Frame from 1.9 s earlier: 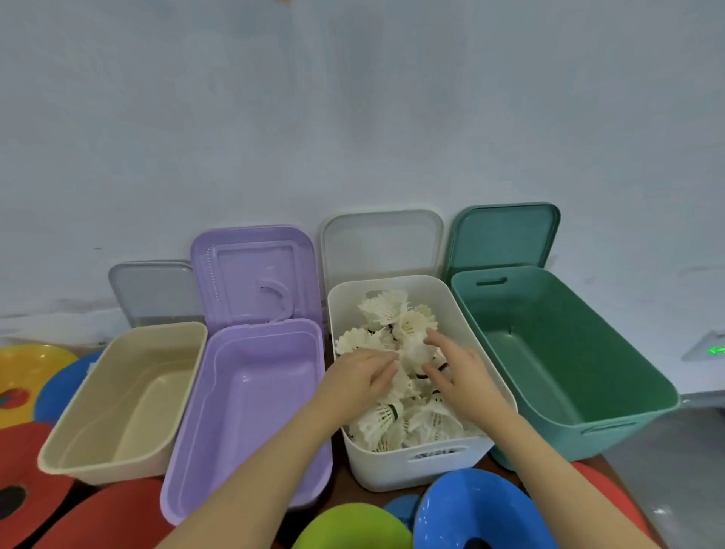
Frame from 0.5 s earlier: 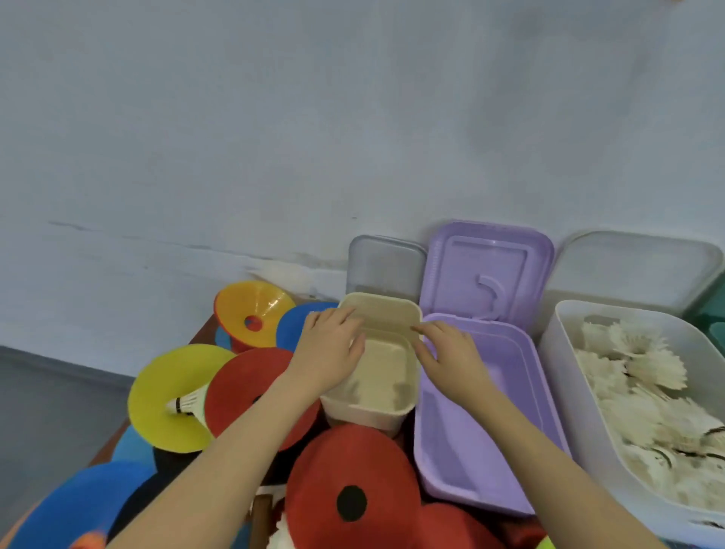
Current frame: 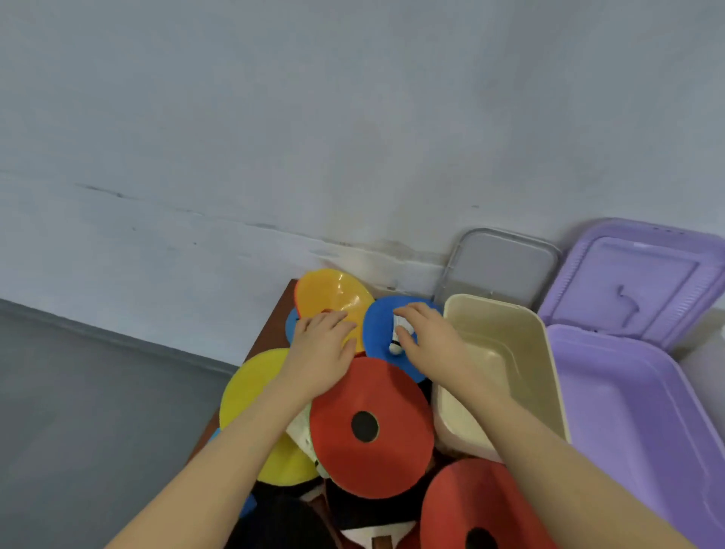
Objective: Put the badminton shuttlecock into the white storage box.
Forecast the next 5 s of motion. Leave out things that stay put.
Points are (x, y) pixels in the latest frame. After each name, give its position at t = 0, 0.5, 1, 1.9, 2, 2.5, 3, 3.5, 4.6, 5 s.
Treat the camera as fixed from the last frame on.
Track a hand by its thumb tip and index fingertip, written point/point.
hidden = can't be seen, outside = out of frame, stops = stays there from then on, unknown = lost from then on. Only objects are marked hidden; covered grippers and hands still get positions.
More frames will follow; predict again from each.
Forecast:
white shuttlecock: (400, 335) (381, 323) (364, 329) (346, 403) (348, 405) (455, 419) outside outside hidden hidden
pair of white shuttlecocks: (304, 436) (304, 436) (304, 436) (291, 431) (289, 425) (411, 398) outside outside outside outside
left hand: (356, 334)/(357, 316) (328, 338)/(319, 306) (298, 369)/(302, 349) (275, 419)/(276, 420) (272, 413)/(272, 417) (392, 391)/(388, 386) outside outside outside outside
right hand: (399, 326)/(395, 308) (380, 320)/(388, 314) (364, 328)/(363, 326) (348, 397)/(346, 394) (351, 398)/(348, 395) (457, 416)/(457, 405) outside outside outside outside

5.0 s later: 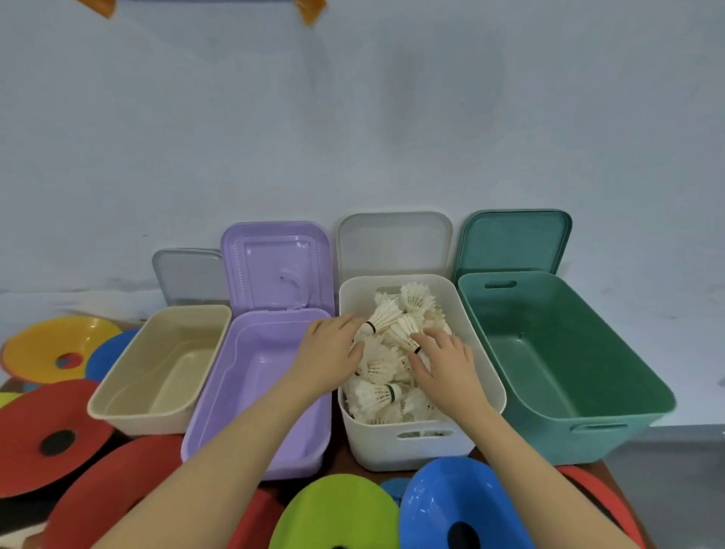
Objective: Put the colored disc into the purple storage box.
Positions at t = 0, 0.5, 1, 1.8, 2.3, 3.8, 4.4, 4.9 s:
blue disc cone: (464, 512) (464, 512) (464, 512) (414, 536) outside (287, 524) (259, 396) (269, 385)
lime green disc cone: (338, 517) (338, 517) (338, 517) outside (306, 520) hidden hidden hidden
left hand: (361, 335)/(367, 308) (293, 421)/(301, 383) outside/(291, 505) (285, 543)/(283, 506) outside/(283, 508) outside/(202, 492) (209, 391)/(205, 349) (228, 377)/(229, 344)
right hand: (411, 350)/(411, 330) (364, 408)/(360, 387) outside/(400, 511) outside outside (340, 532)/(332, 471) (291, 394)/(298, 353) (291, 401)/(300, 383)

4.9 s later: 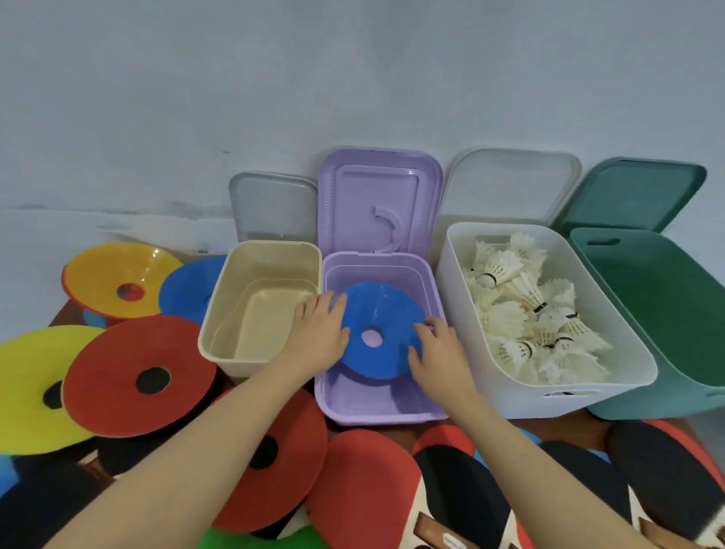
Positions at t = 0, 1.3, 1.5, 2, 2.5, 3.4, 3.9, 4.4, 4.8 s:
blue disc cone: (378, 331) (266, 519) stops
green disc cone: (261, 540) outside outside outside outside (297, 533) (299, 536) outside hidden
red disc cone: (270, 455) (270, 455) (270, 455) (270, 455) (270, 455) (261, 441) (272, 444) outside outside
left hand: (347, 322)/(341, 286) outside/(182, 547) outside/(189, 542) outside outside/(216, 510) (207, 463)/(168, 432) (200, 464)/(206, 426) (225, 517)/(239, 480) (254, 540)/(256, 483)
right hand: (414, 350)/(417, 331) outside outside outside outside (367, 521)/(361, 497) (360, 522)/(357, 500) (370, 543)/(364, 519) (372, 545)/(365, 517)

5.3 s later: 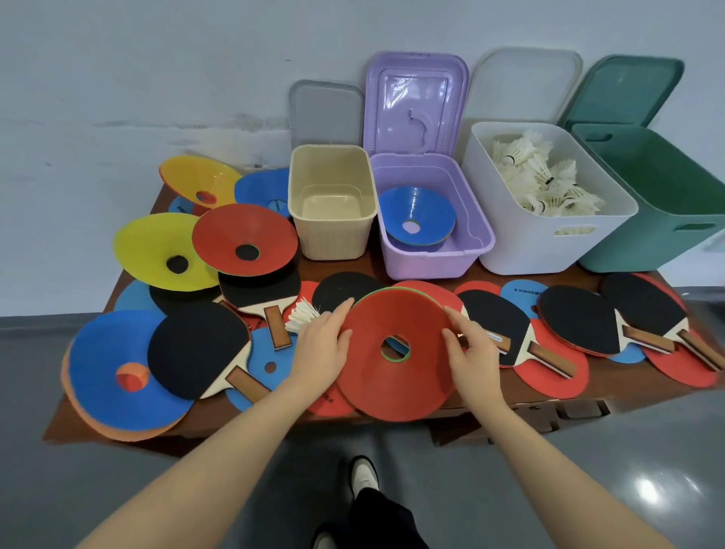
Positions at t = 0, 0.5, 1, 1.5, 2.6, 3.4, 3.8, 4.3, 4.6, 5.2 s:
white shuttlecock: (302, 318) (302, 318) (302, 318) (302, 318) (304, 314) (333, 249) (323, 249) (418, 213) (490, 180) (558, 173)
red disc cone: (395, 353) (415, 245) (427, 178) (416, 208) (416, 208) (416, 208) (416, 208) (416, 208) (416, 208) hidden
red disc cone with green underside: (245, 240) (245, 240) (245, 240) (245, 240) (245, 240) (249, 244) (235, 236) (364, 198) (427, 182) (417, 209)
left hand: (349, 325)/(349, 293) (366, 210)/(372, 184) (394, 151)/(400, 134) (379, 174)/(378, 162) (240, 290)/(230, 262) (215, 256)/(192, 232) (174, 241)/(156, 211) (311, 180)/(309, 147) (390, 159)/(392, 135) (523, 172)/(515, 163)
right hand: (445, 330)/(443, 306) (470, 218)/(465, 196) (462, 164)/(462, 145) (440, 192)/(437, 186) (296, 314)/(293, 283) (317, 250)/(331, 218) (309, 254)/(325, 216) (405, 215)/(427, 182) (480, 183)/(501, 149) (548, 177)/(561, 148)

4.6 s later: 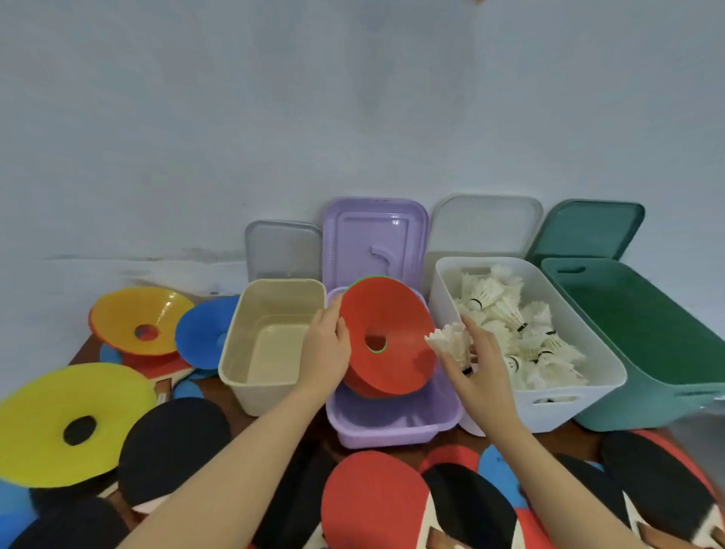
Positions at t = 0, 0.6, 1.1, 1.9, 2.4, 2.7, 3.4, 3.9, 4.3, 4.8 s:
white shuttlecock: (452, 345) (538, 327) (570, 329) hidden hidden hidden hidden hidden hidden hidden
red disc cone with green underside: (385, 336) (381, 354) stops
left hand: (339, 319)/(342, 291) (490, 335)/(483, 316) (516, 349)/(509, 323) (480, 350)/(473, 336) (273, 367)/(282, 353) (144, 410)/(162, 387) outside outside outside outside
right hand: (439, 352)/(461, 314) (520, 337)/(530, 305) (551, 338)/(564, 304) (523, 347)/(532, 324) (327, 373)/(341, 354) (204, 412)/(224, 390) (25, 524)/(44, 486) outside/(20, 498) outside outside

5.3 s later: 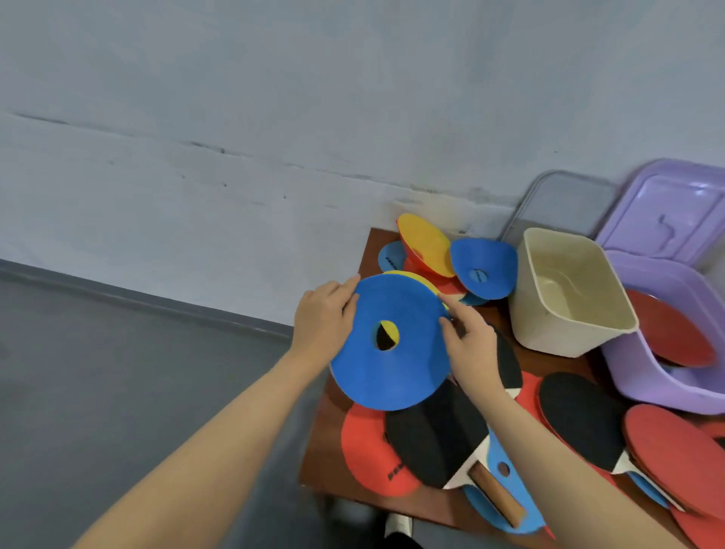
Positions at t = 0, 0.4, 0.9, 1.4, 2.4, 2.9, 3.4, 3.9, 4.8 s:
stacked blue and orange disc cones: (390, 340) (434, 294) (417, 312) (389, 318) (588, 292) (685, 307) (664, 317) stops
yellow disc cone: (415, 277) (415, 277) (415, 347) (387, 266) hidden hidden hidden hidden hidden
blue disc cone: (484, 267) (484, 267) (484, 267) (484, 267) (484, 267) (484, 267) (484, 267) (484, 267) (472, 243)
left hand: (353, 295)/(356, 277) (402, 247)/(403, 233) (381, 289)/(371, 268) (354, 299)/(343, 279) (559, 264)/(545, 239) (663, 271)/(668, 247) (627, 266)/(604, 257) (476, 244)/(468, 227) (404, 240)/(395, 220)
right hand: (443, 319)/(438, 293) (476, 278)/(471, 259) (453, 307)/(450, 293) (426, 310)/(423, 289) (651, 297)/(651, 261) outside (675, 291)/(671, 275) (533, 252)/(529, 238) (475, 251)/(470, 242)

